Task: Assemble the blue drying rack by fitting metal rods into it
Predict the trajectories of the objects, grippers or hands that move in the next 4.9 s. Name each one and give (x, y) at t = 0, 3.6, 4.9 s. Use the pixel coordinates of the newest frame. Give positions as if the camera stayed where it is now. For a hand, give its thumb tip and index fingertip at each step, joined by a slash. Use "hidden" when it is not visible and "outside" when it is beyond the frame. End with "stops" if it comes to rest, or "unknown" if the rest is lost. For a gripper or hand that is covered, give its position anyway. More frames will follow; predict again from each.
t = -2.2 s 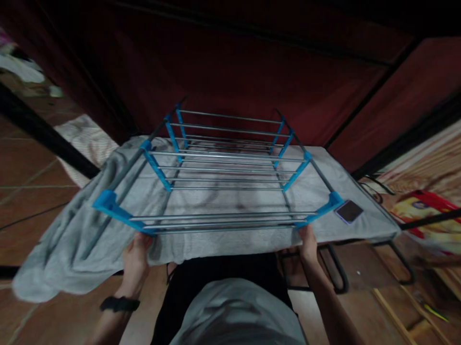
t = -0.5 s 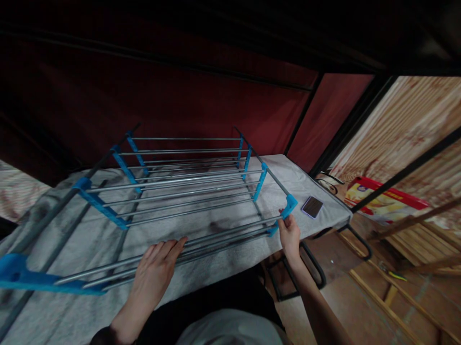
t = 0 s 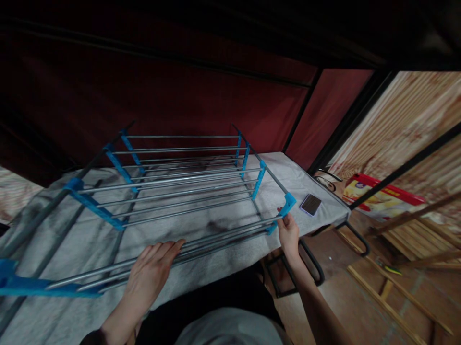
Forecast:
blue and metal drying rack: (184, 195) (193, 201) (193, 201)
long metal rod: (63, 238) outside (154, 317)
left hand: (170, 255)/(184, 242) (30, 338)/(28, 325) outside/(114, 338)

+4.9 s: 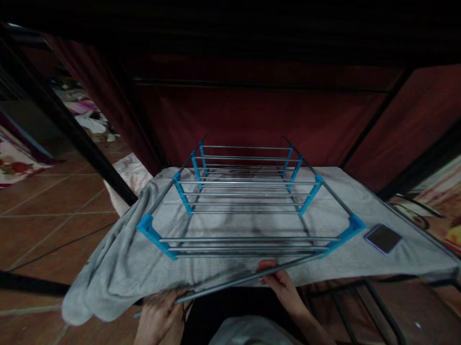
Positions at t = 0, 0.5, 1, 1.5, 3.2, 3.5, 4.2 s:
long metal rod: (234, 282) (246, 269) (255, 269) (252, 274) (201, 286) (190, 281) (202, 228)
left hand: (178, 301)/(183, 294) (194, 284)/(198, 278) (180, 284)/(184, 273) (188, 279)/(185, 276) (219, 290)/(218, 282) (227, 295)/(226, 283) (224, 300)/(226, 278)
right hand: (264, 274)/(261, 269) (306, 263)/(306, 262) (322, 261)/(322, 263) (313, 271)/(312, 271) unknown

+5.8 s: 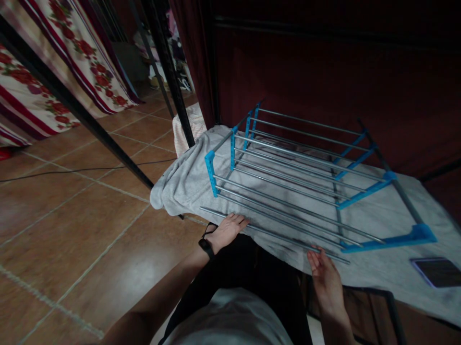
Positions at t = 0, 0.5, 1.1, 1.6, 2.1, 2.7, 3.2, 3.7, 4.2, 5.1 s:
long metal rod: (267, 232) (260, 224) (266, 223) (262, 220) (263, 219) (269, 224) (274, 231) stops
right hand: (322, 254)/(321, 254) (327, 250)/(328, 252) (339, 247)/(336, 253) stops

